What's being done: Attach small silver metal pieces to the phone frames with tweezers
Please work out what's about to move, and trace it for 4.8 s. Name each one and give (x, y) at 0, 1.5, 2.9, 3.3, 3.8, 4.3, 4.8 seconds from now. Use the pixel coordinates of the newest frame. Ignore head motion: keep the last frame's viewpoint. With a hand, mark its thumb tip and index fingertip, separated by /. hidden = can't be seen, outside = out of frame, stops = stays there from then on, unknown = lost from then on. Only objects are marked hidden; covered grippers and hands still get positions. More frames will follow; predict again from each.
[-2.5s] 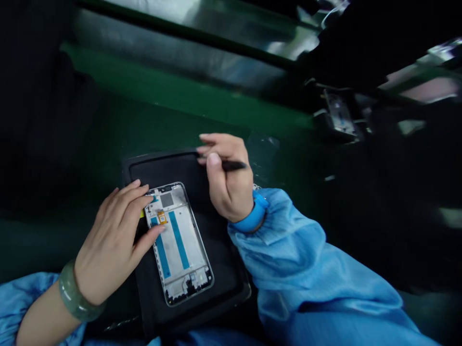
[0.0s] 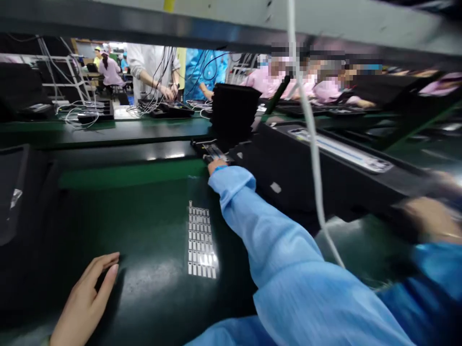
black tweezers: hidden (219, 189) (202, 199) (205, 200) (208, 200) (209, 194) (164, 215)
clear sheet of silver metal pieces: (201, 235) (201, 235) (201, 235) (204, 242) (201, 241) (175, 218) (175, 218)
white-taped black tray with phone frame: hidden (143, 292) (146, 277) stops
small silver metal piece: hidden hidden hidden hidden (191, 218) (188, 206) (146, 239)
left hand: (116, 269)/(117, 257) (155, 266)/(158, 244) (195, 243)/(195, 227) (190, 221)/(188, 216) (188, 218)/(187, 221) (191, 218)/(186, 204) (148, 246)/(147, 247)

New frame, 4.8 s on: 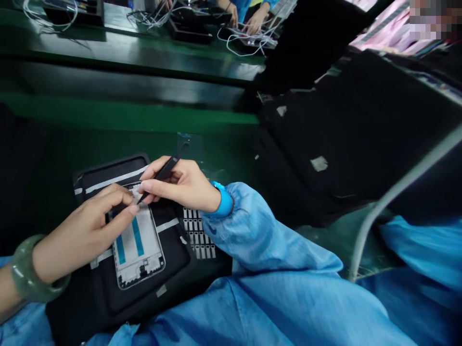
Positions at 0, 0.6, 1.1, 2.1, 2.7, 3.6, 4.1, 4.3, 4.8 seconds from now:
black tweezers: (162, 174) (136, 165) (136, 169) (138, 163) (136, 164) (124, 188) (132, 172) stops
small silver metal piece: (136, 198) (114, 190) (116, 193) (117, 195) (117, 195) hidden hidden hidden hidden
left hand: (136, 207)/(136, 206) (116, 233)/(113, 209) (114, 232)/(113, 210) (115, 223)/(119, 200) stops
right hand: (143, 184)/(146, 177) (110, 178)/(121, 176) (111, 183)/(122, 180) (113, 174)/(122, 170) (116, 175)/(121, 169) (114, 190)/(111, 190) (112, 184)/(116, 182) stops

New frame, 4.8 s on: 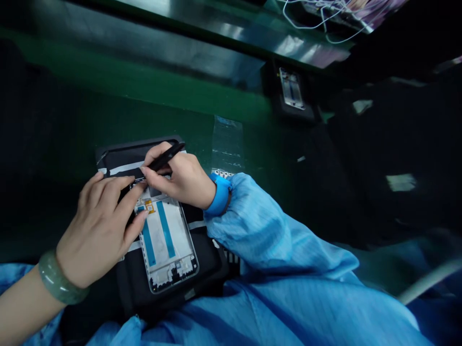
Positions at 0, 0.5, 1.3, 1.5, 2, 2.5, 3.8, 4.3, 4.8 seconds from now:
black tweezers: (163, 159) (152, 173) (223, 88) (229, 74) hidden hidden (249, 200) (283, 200) (288, 203)
clear sheet of silver metal pieces: (224, 173) (224, 173) (224, 173) (224, 173) (224, 173) (224, 173) (232, 229) (246, 237) (240, 231)
white-taped black tray with phone frame: (164, 232) (164, 232) (168, 141) (166, 70) (136, 48) stops
black tray with phone frame: (290, 90) (290, 90) (290, 90) (290, 90) (289, 77) (215, 156) (178, 240) stops
left hand: (142, 213)/(144, 185) (141, 213)/(142, 186) (118, 194)/(124, 177) (122, 195)/(127, 176) (128, 196)/(134, 176) (122, 190)/(130, 164) (233, 208)/(226, 199) (258, 211)/(241, 201) (258, 207)/(236, 203)
right hand: (145, 169)/(145, 166) (146, 173)/(141, 174) (217, 96)/(218, 101) (229, 74)/(229, 85) (279, 108)/(278, 102) (195, 210)/(188, 202) (238, 202)/(236, 197) (268, 203)/(253, 201) (269, 202)/(263, 209)

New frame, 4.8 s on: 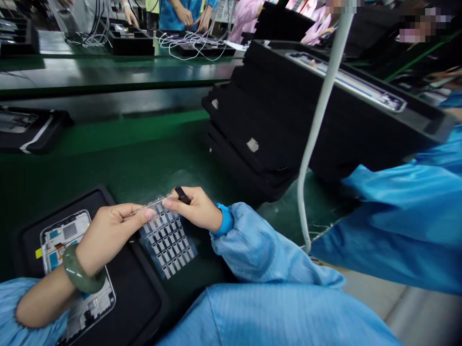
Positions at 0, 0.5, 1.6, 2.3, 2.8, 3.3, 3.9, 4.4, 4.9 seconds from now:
black tweezers: (181, 195) (178, 199) (185, 174) (178, 175) (178, 174) (158, 178) (77, 187) (75, 201) (75, 203)
clear sheet of silver metal pieces: (166, 235) (164, 237) (117, 194) stops
small silver metal piece: hidden hidden hidden hidden hidden (126, 203) (43, 220) (49, 233) (50, 235)
left hand: (156, 210)/(155, 212) (159, 216)/(150, 220) (179, 248)/(181, 220) (164, 226)/(166, 207) (162, 224)/(165, 207) (129, 208)/(131, 209) (75, 270)/(72, 236) (67, 277)/(74, 241) (68, 277)/(75, 241)
right hand: (160, 203)/(171, 208) (162, 213)/(164, 212) (169, 176)/(175, 176) (165, 178)/(170, 177) (166, 178)/(169, 176) (138, 181)/(142, 174) (41, 200)/(64, 194) (43, 218)/(66, 210) (46, 223)/(66, 212)

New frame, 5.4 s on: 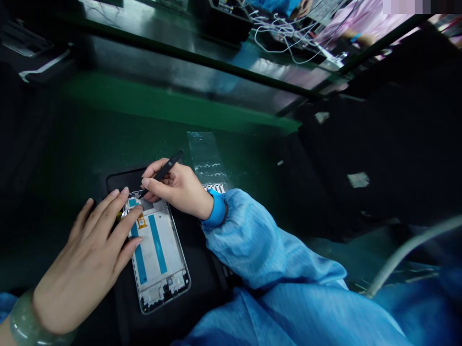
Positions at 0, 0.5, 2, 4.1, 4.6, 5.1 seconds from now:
black tweezers: (163, 172) (161, 175) (161, 177) (215, 109) (258, 183) (251, 182)
left hand: (138, 241)/(142, 207) (138, 233)/(140, 202) (138, 230)/(140, 200) unknown
right hand: (138, 184)/(146, 177) (139, 187)/(142, 177) (140, 185)/(138, 176) (211, 92)/(204, 112) (238, 179)/(238, 178) (236, 179)/(236, 181)

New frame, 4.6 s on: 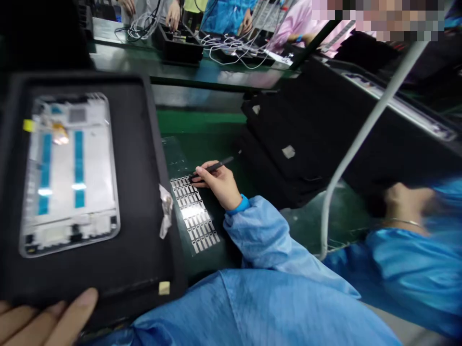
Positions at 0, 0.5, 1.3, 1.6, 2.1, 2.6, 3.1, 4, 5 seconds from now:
black tweezers: (212, 168) (210, 169) (209, 167) (208, 167) (208, 166) (193, 167) (152, 165) (137, 169) (140, 182)
small silver metal piece: hidden hidden hidden hidden (191, 180) (166, 185) (126, 196) (117, 188) (114, 187)
right hand: (195, 167)/(200, 168) (196, 169)/(201, 171) (193, 169)/(199, 171) (193, 169)/(199, 171) (192, 166)/(198, 168) (181, 165)/(182, 166) (132, 177)/(138, 176) (116, 176)/(125, 176) (119, 189)/(120, 186)

